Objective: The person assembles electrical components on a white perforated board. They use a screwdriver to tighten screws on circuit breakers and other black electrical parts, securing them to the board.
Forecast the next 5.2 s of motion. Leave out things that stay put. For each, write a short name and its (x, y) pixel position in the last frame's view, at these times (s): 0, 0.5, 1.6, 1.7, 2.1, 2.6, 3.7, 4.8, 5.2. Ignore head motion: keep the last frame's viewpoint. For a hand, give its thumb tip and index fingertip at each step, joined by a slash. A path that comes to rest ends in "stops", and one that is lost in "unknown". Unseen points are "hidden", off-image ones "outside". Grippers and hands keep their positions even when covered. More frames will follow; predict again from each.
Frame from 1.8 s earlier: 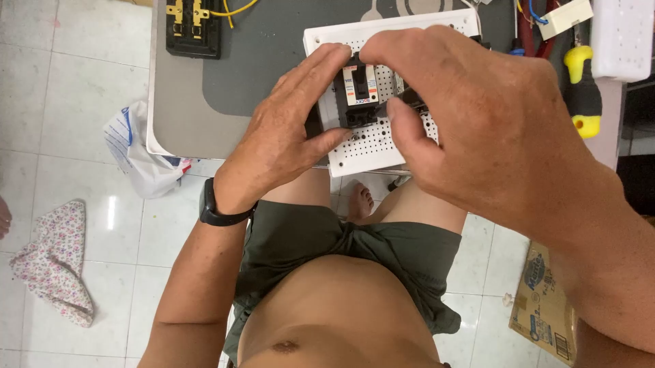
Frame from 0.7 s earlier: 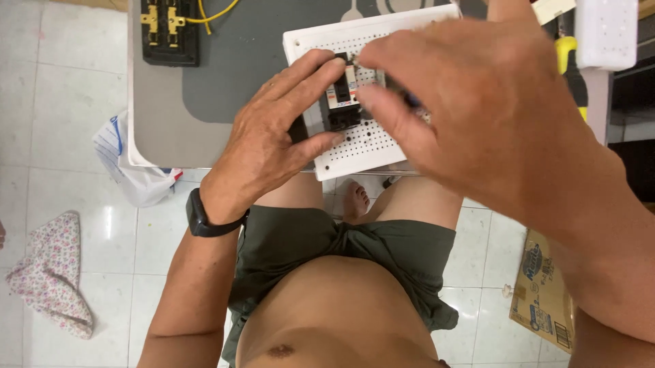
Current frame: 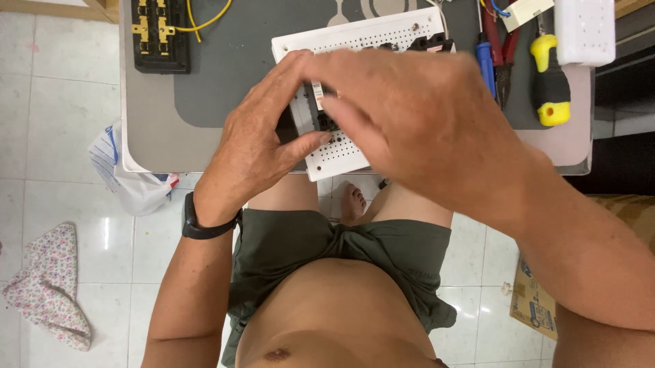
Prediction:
left hand: (331, 137)/(308, 57) (328, 136)/(312, 62) (325, 139)/(314, 64) (329, 136)/(313, 62) (328, 137)/(313, 62) (331, 132)/(323, 81) (329, 133)/(313, 66) (333, 135)/(319, 60) (334, 135)/(318, 59)
right hand: (342, 85)/(305, 70) (359, 63)/(351, 77) (343, 91)/(289, 78) (347, 63)/(323, 63) (321, 68)/(356, 76) (361, 90)/(302, 66) (366, 94)/(305, 91) (331, 80)/(357, 71) (381, 70)/(339, 49)

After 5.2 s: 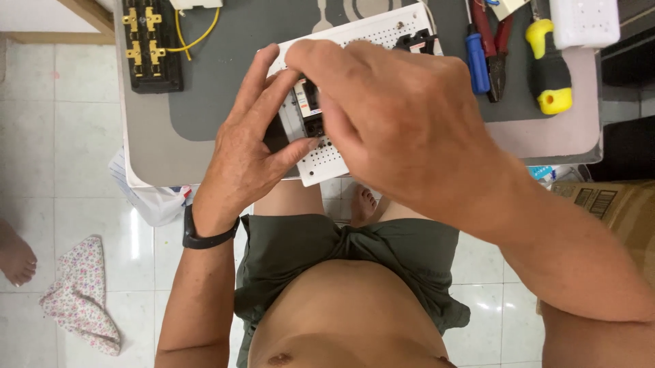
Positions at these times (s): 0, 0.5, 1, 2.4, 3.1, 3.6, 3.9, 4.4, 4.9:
right hand: (349, 75)/(301, 59) (341, 73)/(295, 57) (339, 70)/(332, 75) (343, 93)/(281, 92) (338, 99)/(275, 85) (344, 103)/(266, 92) (330, 93)/(267, 94) (311, 78)/(317, 72) (324, 74)/(288, 56)

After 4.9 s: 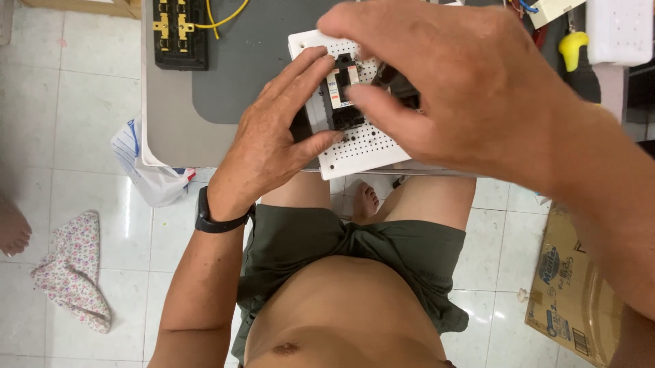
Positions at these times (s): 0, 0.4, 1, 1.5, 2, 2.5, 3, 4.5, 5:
blue-handled screwdriver: hidden hidden (384, 76) (385, 68) (385, 61) (385, 54) (376, 59) hidden hidden
right hand: (370, 64)/(337, 41) (348, 73)/(352, 45) (386, 78)/(344, 57) (361, 93)/(333, 49) (342, 93)/(306, 77) (365, 56)/(365, 48) (336, 48)/(363, 54) (368, 76)/(364, 90) (348, 90)/(364, 42)

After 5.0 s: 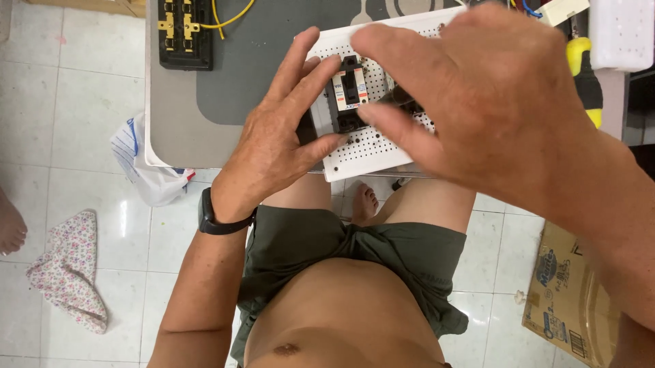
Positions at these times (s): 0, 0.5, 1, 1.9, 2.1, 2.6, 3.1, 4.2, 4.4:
left hand: (342, 137)/(336, 58) (356, 138)/(349, 75) (349, 135)/(342, 69) (346, 136)/(340, 70) (347, 134)/(341, 71) (343, 135)/(342, 65) (346, 135)/(344, 66) (346, 136)/(345, 71) (346, 141)/(342, 56)
right hand: (356, 93)/(374, 45) (386, 111)/(318, 89) (380, 91)/(369, 104) (359, 94)/(347, 73) (381, 102)/(332, 83) (354, 92)/(373, 80) (392, 72)/(364, 73) (392, 95)/(330, 104) (357, 97)/(346, 69)

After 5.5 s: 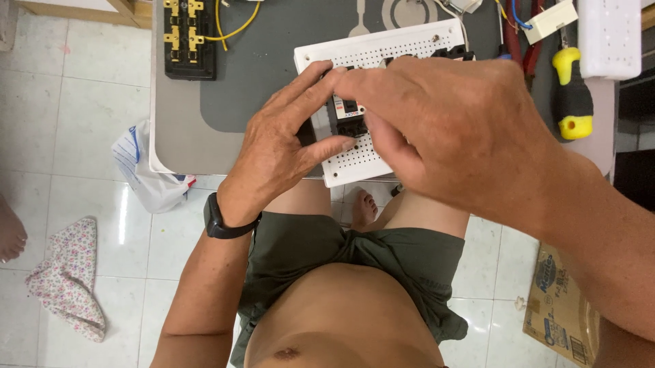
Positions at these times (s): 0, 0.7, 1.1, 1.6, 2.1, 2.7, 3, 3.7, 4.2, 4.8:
right hand: (393, 87)/(342, 84) (355, 96)/(351, 86) (361, 93)/(360, 76) (391, 97)/(325, 78) (381, 81)/(364, 103) (392, 97)/(327, 88) (353, 81)/(354, 74) (366, 82)/(360, 84) (362, 84)/(373, 73) (367, 85)/(371, 102)

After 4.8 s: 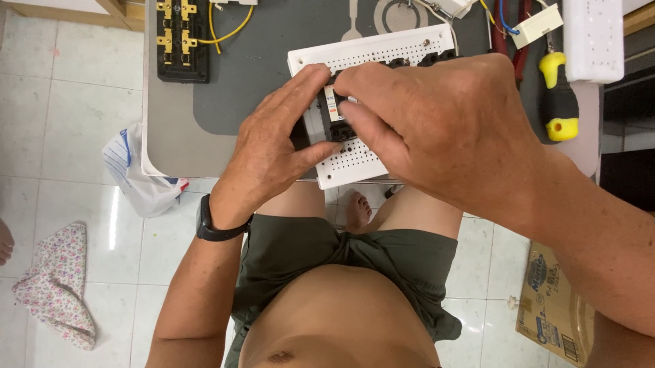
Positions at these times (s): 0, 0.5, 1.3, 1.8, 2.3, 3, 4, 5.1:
left hand: (340, 148)/(324, 73) (341, 148)/(326, 76) (339, 147)/(326, 73) (340, 147)/(325, 73) (342, 146)/(324, 72) (342, 145)/(327, 70) (334, 139)/(312, 63) (336, 142)/(327, 69)
right hand: (360, 87)/(363, 104) (369, 109)/(304, 105) (351, 89)/(360, 96) (350, 94)/(340, 70) (383, 83)/(333, 62) (390, 92)/(319, 59) (338, 85)/(371, 62) (370, 85)/(321, 77)

